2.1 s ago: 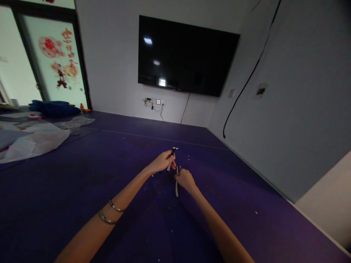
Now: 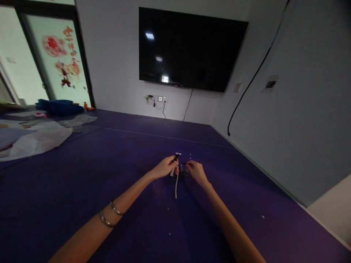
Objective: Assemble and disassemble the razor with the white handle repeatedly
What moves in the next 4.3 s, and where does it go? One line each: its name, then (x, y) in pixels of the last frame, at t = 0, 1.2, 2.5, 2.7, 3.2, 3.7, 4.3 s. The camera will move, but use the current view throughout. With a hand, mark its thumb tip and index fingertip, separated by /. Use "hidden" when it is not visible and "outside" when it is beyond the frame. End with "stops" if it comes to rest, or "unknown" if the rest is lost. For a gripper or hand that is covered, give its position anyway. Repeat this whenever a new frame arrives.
razor with black and silver handle: (174, 165) (180, 168) (180, 171) (180, 171) (177, 167) (170, 157) (173, 166)
razor cartridge with green strip: (184, 164) (184, 156) (181, 160) (181, 160) (180, 155) (168, 141) (173, 154)
left hand: (179, 162)/(179, 164) (187, 175)/(182, 170) (187, 175)/(184, 172) (187, 175)/(183, 172) (184, 168)/(177, 167) (173, 150)/(175, 152) (169, 151)/(167, 150)
right hand: (188, 165)/(185, 165) (188, 159)/(185, 157) (186, 162)/(182, 160) (187, 162)/(183, 161) (187, 159)/(182, 155) (178, 166)/(176, 169) (173, 170)/(176, 179)

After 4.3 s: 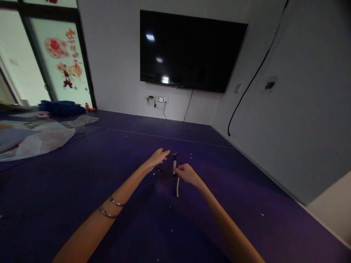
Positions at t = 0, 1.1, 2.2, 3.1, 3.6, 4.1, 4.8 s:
razor with black and silver handle: (174, 165) (173, 177) stops
razor cartridge with green strip: (174, 154) (173, 166) (173, 166) hidden hidden hidden hidden
black razor cartridge: (159, 169) (159, 169) (159, 169) (177, 163) (182, 164) (186, 167) (186, 170)
left hand: (170, 150)/(168, 150) (165, 153)/(164, 151) (156, 169)/(159, 169) (174, 164)/(175, 164) (180, 166)/(182, 165) (185, 173)/(186, 165) (185, 174)/(186, 169)
right hand: (175, 169)/(177, 178) (178, 175)/(181, 181) (194, 174)/(195, 181) (187, 163)/(185, 164) (186, 165)/(184, 165) (190, 167)/(189, 168) (189, 170)/(187, 170)

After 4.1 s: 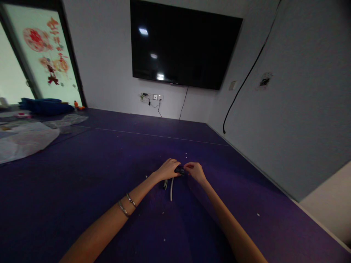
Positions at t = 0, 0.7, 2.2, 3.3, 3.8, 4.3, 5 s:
razor with black and silver handle: (166, 182) (166, 182) (166, 182) (167, 174) (170, 167) (178, 171) (218, 181)
razor cartridge with green strip: hidden hidden hidden (167, 166) (172, 158) (179, 161) (214, 171)
left hand: (180, 174)/(181, 166) (180, 175)/(180, 170) (180, 171)/(182, 165) (170, 181)/(166, 182) (170, 174)/(167, 177) (179, 178)/(175, 180) (174, 182)/(170, 185)
right hand: (185, 167)/(184, 168) (184, 170)/(182, 170) (192, 170)/(191, 166) (192, 171)/(191, 167) (181, 165)/(181, 162) (176, 169)/(177, 167) (218, 178)/(216, 178)

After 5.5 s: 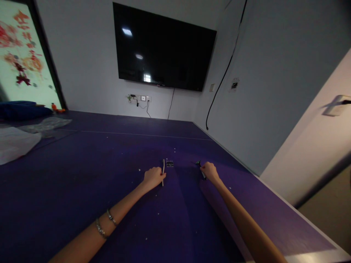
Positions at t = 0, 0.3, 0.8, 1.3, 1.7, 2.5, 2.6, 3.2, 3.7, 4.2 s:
white razor handle: (163, 172) (163, 173) (168, 164) (175, 163) (187, 166) (208, 172) (208, 172) (205, 171) stops
clear razor cartridge tray: (169, 164) (169, 164) (169, 164) (169, 164) (169, 164) (169, 164) (169, 164) (170, 163) (173, 165) (181, 174)
left hand: (165, 174)/(161, 177) (165, 176)/(162, 176) (168, 172)/(165, 173) (175, 173)/(172, 172) (180, 171)/(175, 173) (166, 166)/(164, 170) (166, 166)/(164, 169) (168, 166)/(168, 158) (173, 170)/(173, 161) (181, 180)/(183, 165)
right hand: (202, 169)/(202, 170) (202, 168)/(202, 169) (178, 161)/(177, 160) (173, 162)/(174, 160) (187, 161)/(185, 159) (207, 169)/(207, 169) (207, 169)/(207, 169) (206, 163)/(205, 165) (194, 169)/(191, 162) (184, 181)/(180, 171)

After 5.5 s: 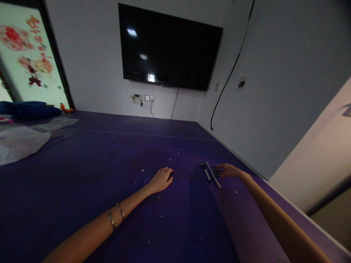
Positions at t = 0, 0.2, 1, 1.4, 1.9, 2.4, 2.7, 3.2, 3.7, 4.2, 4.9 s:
razor with black and silver handle: (207, 173) (207, 173) (207, 173) (207, 173) (207, 173) (207, 173) (207, 173) (206, 172) (206, 172) (193, 166) (174, 167)
razor cartridge with green strip: (203, 165) (203, 165) (203, 165) (203, 165) (203, 165) (203, 165) (203, 165) (202, 165) (203, 165) (189, 157) (172, 159)
left hand: (172, 178)/(174, 173) (172, 178)/(173, 173) (145, 164)/(146, 161) (142, 168)/(143, 163) (142, 168)/(143, 164) (142, 168)/(142, 164) (142, 168)/(142, 163) (141, 168)/(142, 163) (141, 168)/(142, 163) (171, 165)/(173, 167) (176, 164)/(174, 171)

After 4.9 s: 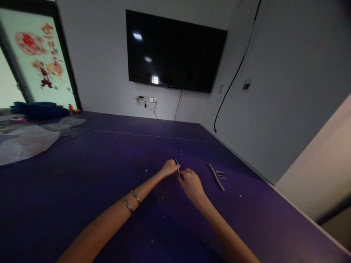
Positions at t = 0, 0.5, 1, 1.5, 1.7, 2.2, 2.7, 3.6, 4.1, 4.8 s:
razor with black and silver handle: (178, 168) (164, 170) (163, 172) (163, 169) stops
white razor handle: (217, 178) (217, 178) (217, 178) (217, 178) (215, 175) (201, 173) (174, 172) stops
razor cartridge with green strip: (175, 160) (171, 161) (167, 161) (163, 162) stops
left hand: (179, 165)/(177, 172) (166, 164)/(164, 166) (167, 166)/(164, 166) (166, 169)/(160, 172) (167, 173)/(160, 175) (166, 173)/(162, 176) (166, 170)/(162, 174) (157, 166)/(155, 164) stops
right hand: (181, 175)/(180, 176) (202, 178)/(199, 179) (209, 181)/(206, 182) (218, 177)/(221, 181) (215, 177)/(218, 182) (201, 175)/(203, 180) (173, 172)/(175, 175) (203, 167)/(203, 166) (221, 177)/(221, 170) (221, 177)/(221, 171)

